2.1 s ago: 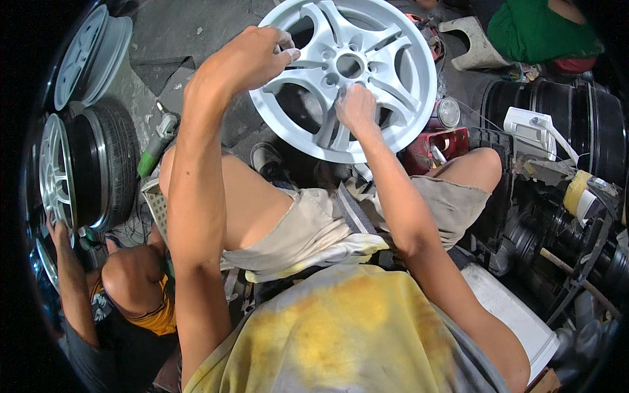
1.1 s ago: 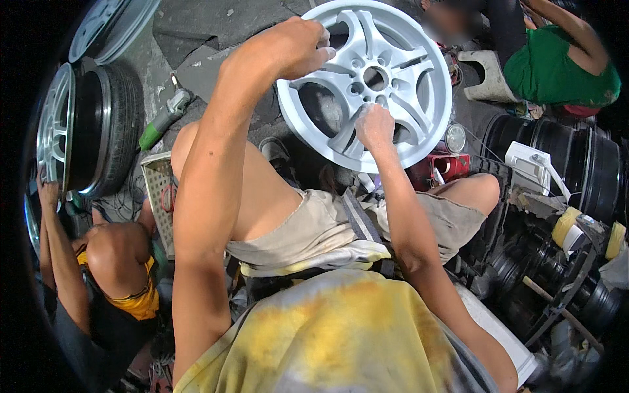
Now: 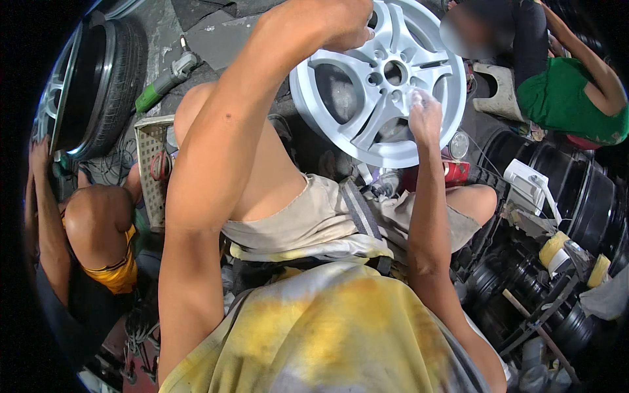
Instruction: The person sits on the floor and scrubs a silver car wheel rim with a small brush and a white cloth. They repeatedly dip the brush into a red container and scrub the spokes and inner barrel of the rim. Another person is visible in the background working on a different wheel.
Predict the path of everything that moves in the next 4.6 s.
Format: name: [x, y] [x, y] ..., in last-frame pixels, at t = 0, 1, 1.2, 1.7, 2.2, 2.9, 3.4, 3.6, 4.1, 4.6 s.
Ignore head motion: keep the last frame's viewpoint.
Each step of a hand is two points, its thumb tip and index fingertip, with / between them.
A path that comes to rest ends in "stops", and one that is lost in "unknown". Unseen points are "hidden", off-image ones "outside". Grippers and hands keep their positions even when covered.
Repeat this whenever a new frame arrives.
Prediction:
small grey sandpaper sheet: [415, 96] [408, 126] [418, 117] [391, 103] [405, 96] [388, 93] [406, 107] [391, 128] [400, 147] [457, 128]
left hand: [363, 36]/[349, 31] [366, 30]/[352, 22] [364, 29]/[355, 25] [353, 26]/[352, 23] [363, 28]/[364, 27] [357, 25]/[358, 24] [361, 27]/[360, 25] [359, 34]/[356, 29] [347, 155]/[337, 161] [453, 123]/[437, 127]
right hand: [415, 92]/[414, 89] [406, 131]/[404, 127] [415, 121]/[411, 107] [399, 119]/[386, 101] [407, 98]/[405, 90] [395, 99]/[394, 96] [404, 114]/[398, 104] [388, 137]/[383, 120] [401, 161]/[399, 149] [467, 143]/[457, 128]

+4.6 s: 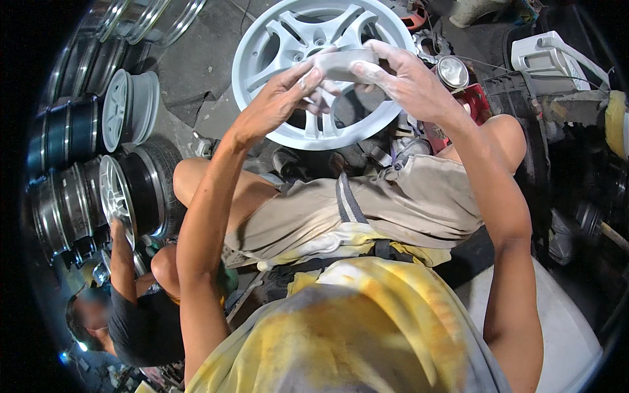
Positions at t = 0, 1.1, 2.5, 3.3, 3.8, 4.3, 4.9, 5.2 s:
small grey sandpaper sheet: [344, 65] [313, 129] [309, 135] stops
left hand: [320, 67]/[337, 79] [318, 132]/[311, 134] [316, 145]/[309, 143] [317, 139]/[310, 138] [318, 137]/[309, 142] [317, 133]/[308, 137] [318, 135]/[312, 138] [315, 141]/[310, 138]
right hand: [357, 69]/[355, 63] [400, 67]/[399, 61] [395, 75]/[396, 70] [399, 82]/[399, 79] [395, 81]/[396, 78] stops

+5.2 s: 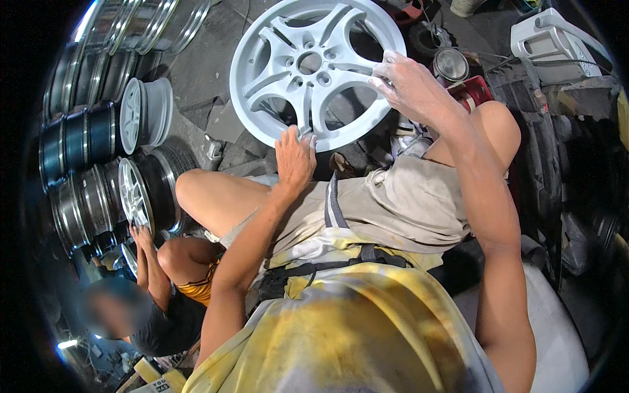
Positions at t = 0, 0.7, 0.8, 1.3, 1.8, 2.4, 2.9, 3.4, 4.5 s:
small grey sandpaper sheet: [306, 134] [303, 124] [304, 119] [306, 138] [302, 134] [308, 133] [311, 119] [301, 165] [308, 134]
left hand: [312, 142]/[308, 139] [299, 133]/[301, 126] [298, 122]/[302, 115] [292, 142]/[298, 135] [306, 139]/[303, 136] [312, 133]/[306, 140] [310, 116]/[303, 121] [306, 161]/[307, 142] [317, 136]/[309, 140]
right hand: [376, 80]/[379, 75] [380, 81]/[386, 78] [378, 82]/[385, 80] [387, 87]/[396, 89] [373, 86]/[384, 85] [378, 84]/[386, 84] [374, 85]/[383, 84] [384, 88]/[393, 89] [387, 88]/[393, 88]

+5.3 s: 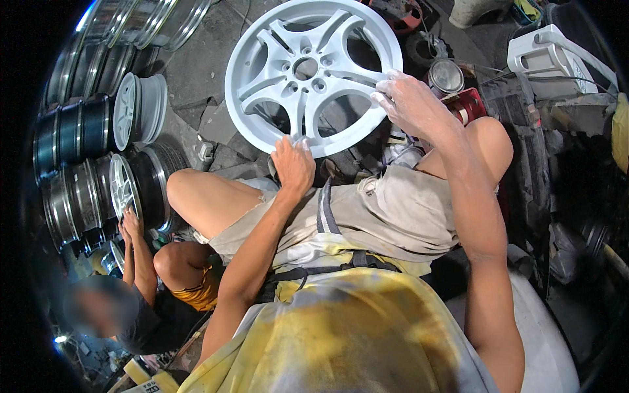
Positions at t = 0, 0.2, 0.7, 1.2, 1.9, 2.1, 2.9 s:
small grey sandpaper sheet: [300, 140] [300, 136] [298, 135] [297, 145] [300, 142] [296, 136] [345, 90]
left hand: [307, 146]/[301, 146] [308, 142]/[303, 143] [306, 142]/[300, 143] [304, 150]/[299, 149] [307, 147]/[301, 148] [303, 141]/[296, 143] [325, 85]/[322, 90]
right hand: [378, 96]/[385, 97] [378, 96]/[384, 96] [383, 94]/[390, 96] [382, 94]/[387, 94] [383, 94]/[388, 93] [384, 94]/[391, 95] [356, 105]/[365, 94]

